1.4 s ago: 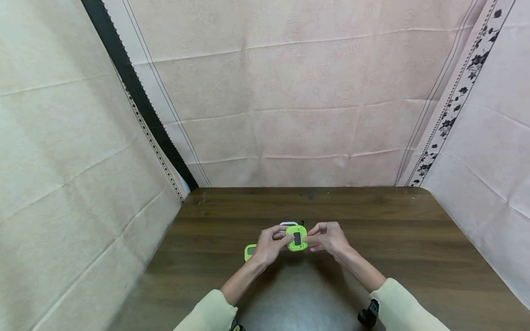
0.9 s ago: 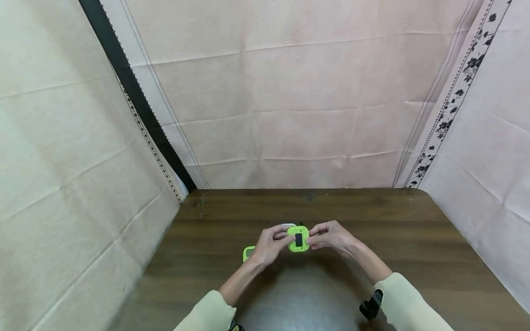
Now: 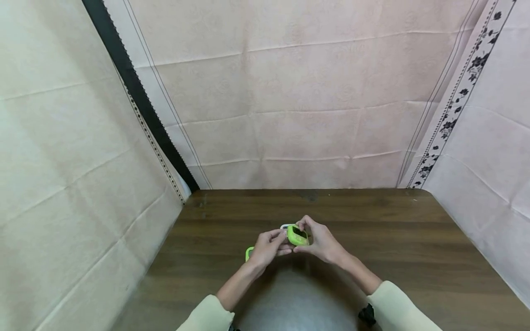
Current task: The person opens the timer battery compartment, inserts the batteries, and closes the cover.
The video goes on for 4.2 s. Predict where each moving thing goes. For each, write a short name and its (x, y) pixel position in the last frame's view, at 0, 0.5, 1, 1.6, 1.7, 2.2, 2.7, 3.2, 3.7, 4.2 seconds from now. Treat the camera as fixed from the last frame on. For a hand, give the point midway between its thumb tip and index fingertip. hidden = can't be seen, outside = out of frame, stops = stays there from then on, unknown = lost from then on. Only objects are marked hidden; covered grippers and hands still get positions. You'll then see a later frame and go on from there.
green digital timer: (298, 235) (270, 225) (266, 233) stops
green digital timer: (250, 253) (250, 253) (250, 253) (257, 257) (258, 257) (272, 257) (268, 244) (279, 235) (283, 237) (287, 240)
left hand: (288, 232) (262, 222) (257, 230) (256, 252) (255, 255) (272, 252) (277, 237) (280, 231) (283, 233) (286, 235)
right hand: (294, 241) (299, 232) (301, 244) (298, 247) (295, 248) (274, 257) (278, 243) (285, 234) (290, 231) (294, 233)

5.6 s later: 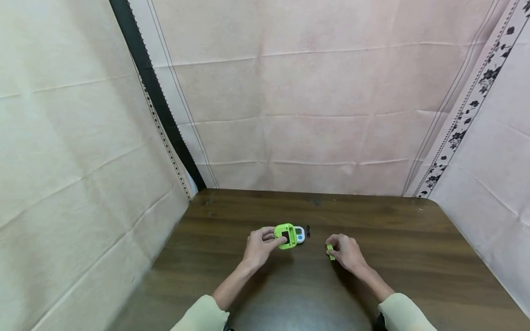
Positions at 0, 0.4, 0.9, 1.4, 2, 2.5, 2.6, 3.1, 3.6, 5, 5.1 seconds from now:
small black battery: (308, 231) (308, 231) (308, 229) (310, 230) (301, 232) (295, 237) (295, 238) (296, 239) (297, 240) (288, 240) (289, 240)
right hand: (325, 249) (320, 232) (307, 227) (309, 229) (300, 229) (293, 234) (294, 234) (295, 232) (297, 236) (327, 245) (330, 247)

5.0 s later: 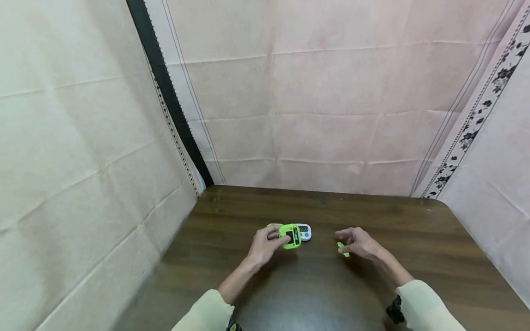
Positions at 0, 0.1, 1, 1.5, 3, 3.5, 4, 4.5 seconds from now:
green digital timer: (290, 236) (290, 236) (291, 237) (294, 236) (301, 233) stops
green battery cover: (343, 249) (343, 249) (342, 247) (325, 236) (309, 233) stops
left hand: (286, 234) (287, 234) (287, 235) (290, 235) (298, 231) stops
right hand: (334, 242) (337, 245) (339, 248) (322, 232) (309, 231) stops

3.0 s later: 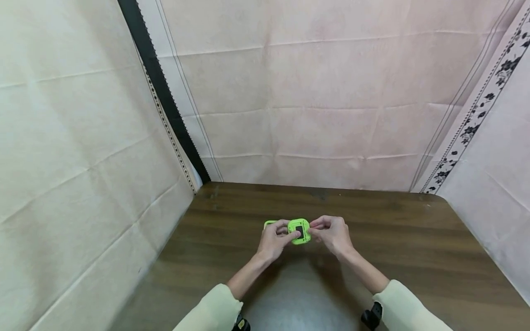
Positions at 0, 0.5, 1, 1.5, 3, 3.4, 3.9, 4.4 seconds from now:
green digital timer: (299, 231) (301, 230) (304, 229) (302, 230) (306, 226) (313, 228) (304, 233) (307, 232)
green battery cover: (307, 231) (309, 229) (312, 229) (310, 230) (319, 229) (319, 230) (320, 233) (321, 235)
left hand: (296, 229) (298, 228) (301, 227) (299, 227) (302, 224) (309, 224) (304, 225) (303, 226)
right hand: (308, 229) (308, 228) (312, 227) (310, 228) (318, 214) (317, 214) (307, 225) (310, 223)

